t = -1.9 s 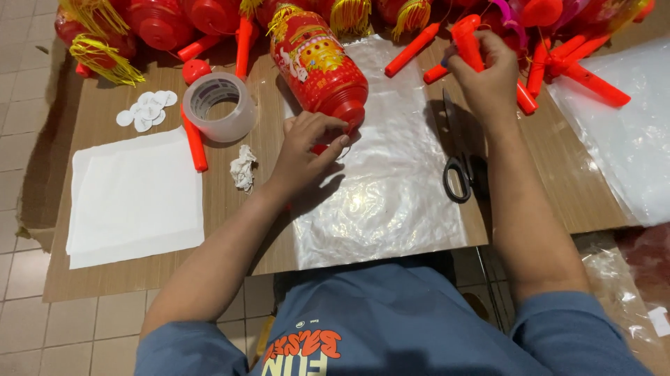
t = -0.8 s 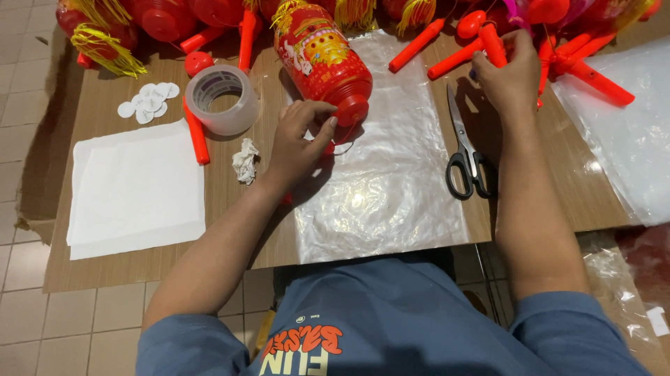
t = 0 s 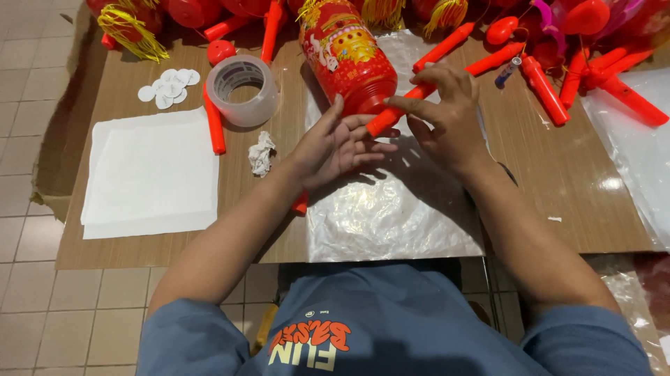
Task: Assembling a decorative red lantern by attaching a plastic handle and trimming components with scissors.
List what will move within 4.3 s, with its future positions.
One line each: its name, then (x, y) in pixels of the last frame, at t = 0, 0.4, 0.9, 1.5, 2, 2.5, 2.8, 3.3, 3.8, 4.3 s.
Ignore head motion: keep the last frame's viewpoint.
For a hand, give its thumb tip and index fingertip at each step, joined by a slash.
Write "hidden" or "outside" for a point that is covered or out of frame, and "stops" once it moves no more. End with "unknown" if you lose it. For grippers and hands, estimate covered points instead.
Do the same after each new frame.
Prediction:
red plastic handle tube: (402, 107) (411, 95) (434, 80) (401, 127) stops
blue and white battery: hidden (367, 136) (371, 123) (383, 151) (404, 133) (552, 32) (549, 54) (522, 72) (523, 73) (515, 74)
left hand: (342, 97)/(386, 117) (359, 109)/(383, 135) (366, 124)/(375, 122) (386, 152)/(383, 147) (393, 162)/(398, 122) (380, 145)/(382, 131) (378, 146)/(380, 132) (378, 145)/(380, 133) (377, 144)/(379, 133) (359, 131)/(363, 123)
right hand: (406, 111)/(390, 98) (412, 95)/(395, 94) (427, 95)/(440, 62) (401, 146)/(399, 132) (399, 147)/(390, 140) (532, 39)/(553, 36) (529, 62)/(548, 54) (511, 82)/(525, 67) (512, 80)/(528, 61) (509, 86)/(537, 57)

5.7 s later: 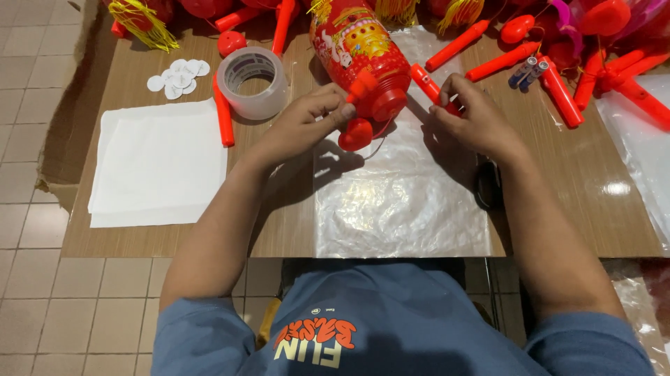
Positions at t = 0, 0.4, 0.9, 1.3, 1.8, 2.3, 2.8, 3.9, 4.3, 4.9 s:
red decorated lantern: (359, 52) (351, 53) (345, 52) (346, 52) (351, 53) stops
red plastic handle tube: (433, 89) (421, 93) (421, 93) (419, 99) (419, 101) (420, 99) (421, 97) (417, 104) (414, 108) (410, 106)
red handle cap: (361, 86) (350, 82) (357, 94) (361, 106) (363, 108) (361, 104) stops
round red plastic piece on wire: (356, 134) (338, 134) (334, 136) (335, 138) (339, 138) (344, 136) (345, 136) (342, 131) stops
left hand: (354, 111)/(345, 132) (344, 95)/(337, 104) (349, 102)/(340, 110) (352, 105)/(343, 121) (354, 107)/(349, 121) (350, 102)/(338, 123) (352, 102)/(338, 126) (351, 105)/(348, 114) (351, 108)/(347, 113) (348, 99)/(338, 119)
right hand: (436, 115)/(447, 107) (424, 108)/(429, 88) (430, 105)/(435, 85) (426, 111)/(433, 92) (426, 114)/(433, 92) (427, 111)/(435, 92) (427, 110)/(437, 91) (431, 101)/(429, 97) (431, 102)/(431, 105) (424, 116)/(433, 95)

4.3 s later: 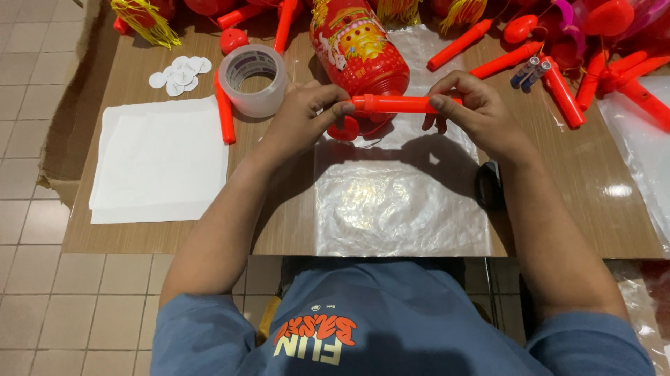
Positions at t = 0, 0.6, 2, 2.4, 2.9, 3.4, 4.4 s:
left hand: (353, 106)/(349, 111) (350, 97)/(339, 117) (351, 95)/(341, 118) (354, 100)/(353, 110) (357, 110)/(355, 106) (353, 97)/(352, 106) (345, 88)/(343, 107)
right hand: (432, 100)/(433, 103) (426, 114)/(435, 94) (426, 112)/(436, 93) (433, 98)/(434, 93) (440, 89)/(441, 107) (432, 101)/(435, 85) (425, 117)/(432, 98)

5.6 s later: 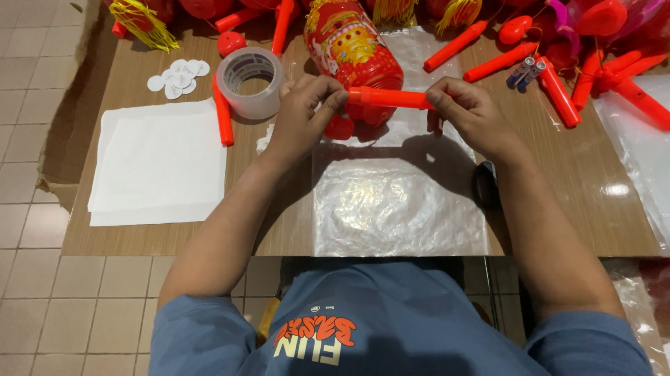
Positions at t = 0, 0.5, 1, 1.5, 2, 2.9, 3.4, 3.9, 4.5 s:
red decorated lantern: (353, 50) (353, 51) (351, 51) (370, 51) (370, 51) (367, 57) stops
red plastic handle tube: (405, 99) (405, 97) (405, 102) (465, 79) (427, 93) (386, 135) (377, 140) (371, 137) (365, 134)
red handle cap: (356, 95) (353, 93) (355, 96) (468, 134) (446, 141) (421, 143) (406, 142) (407, 138) (404, 135)
round red plastic piece on wire: (339, 126) (338, 128) (337, 128) (437, 133) (437, 129) (437, 120) stops
left hand: (346, 90)/(345, 100) (341, 84)/(343, 101) (344, 87)/(345, 101) (294, 74)/(295, 74) (274, 153)/(272, 137) (357, 137)/(361, 125) (368, 132)/(356, 133) (356, 116)/(338, 137) (345, 115)/(328, 139)
right hand: (432, 93)/(423, 107) (420, 108)/(416, 103) (427, 101)/(422, 123) (472, 59)/(456, 70) (428, 124)/(429, 91) (397, 150)/(385, 130) (382, 153)/(373, 126) (382, 152)/(375, 123) (382, 144)/(376, 130)

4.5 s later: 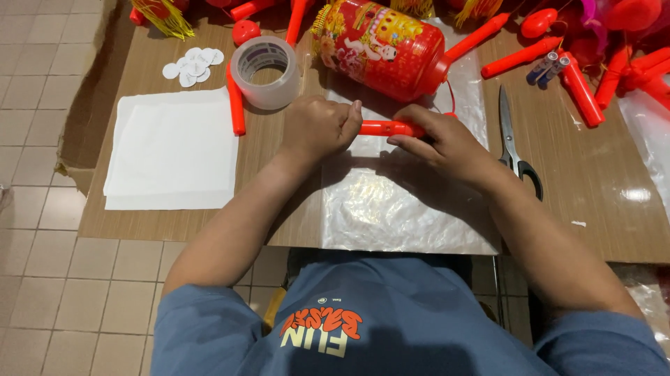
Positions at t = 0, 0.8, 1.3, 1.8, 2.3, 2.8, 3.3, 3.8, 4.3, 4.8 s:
red plastic handle tube: (377, 127) (374, 120) (363, 113) (364, 115) (372, 104) (378, 97) (375, 89) (382, 99) (380, 94) (423, 63)
red handle cap: (417, 129) (417, 121) (418, 120) (417, 124) (422, 115) (432, 109) (416, 119) (422, 129) (414, 132) (411, 124)
round red plastic piece on wire: (450, 116) (453, 104) hidden hidden hidden (428, 135) hidden hidden hidden (424, 141)
crumpled white tissue: hidden hidden hidden (387, 111) (391, 105) (379, 96) (383, 99) (371, 88) (356, 77) (380, 93)
left hand: (358, 106)/(340, 131) (351, 100)/(331, 134) (304, 76)/(311, 103) (386, 124)/(400, 119) (386, 120)/(400, 113) (380, 114)/(389, 107) (382, 124)/(394, 114) (372, 109)/(384, 100) (361, 99)/(367, 93) (375, 112)/(384, 99)
right hand: (394, 138)/(389, 123) (396, 129)/(396, 110) (403, 134)/(408, 114) (399, 136)/(401, 111) (401, 128)/(407, 97) (409, 113)/(415, 99) (418, 103)/(405, 129) (419, 110)/(415, 145) (410, 121)/(410, 145) (423, 112)/(404, 105)

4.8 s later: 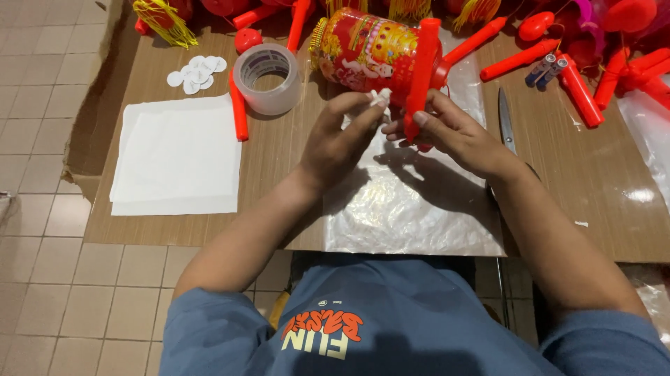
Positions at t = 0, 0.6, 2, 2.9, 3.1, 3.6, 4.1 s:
red decorated lantern: (379, 54) (365, 70) (370, 64) (370, 59) stops
red plastic handle tube: (423, 68) (459, 80) (456, 117) (435, 111) (429, 113) (428, 115) (411, 128)
red handle cap: (411, 127) (409, 112) (397, 120) (381, 114) (377, 112) (377, 113) (372, 119)
round red plastic piece on wire: (424, 144) (401, 156) (389, 146) (373, 135) (371, 131) (366, 133) (365, 136)
crumpled white tissue: (380, 98) (403, 124) (384, 120) (369, 108) (362, 103) stops
left hand: (376, 116)/(385, 103) (396, 152)/(405, 119) (385, 125)/(389, 112) (376, 113)/(376, 109) (368, 107)/(371, 108) (371, 112)/(373, 107) (368, 104)/(369, 111)
right hand: (423, 115)/(404, 109) (417, 115)/(405, 86) (404, 136)/(411, 117) (427, 114)/(431, 104) (419, 127)/(428, 111) (421, 120)/(423, 105) (418, 115)/(410, 104)

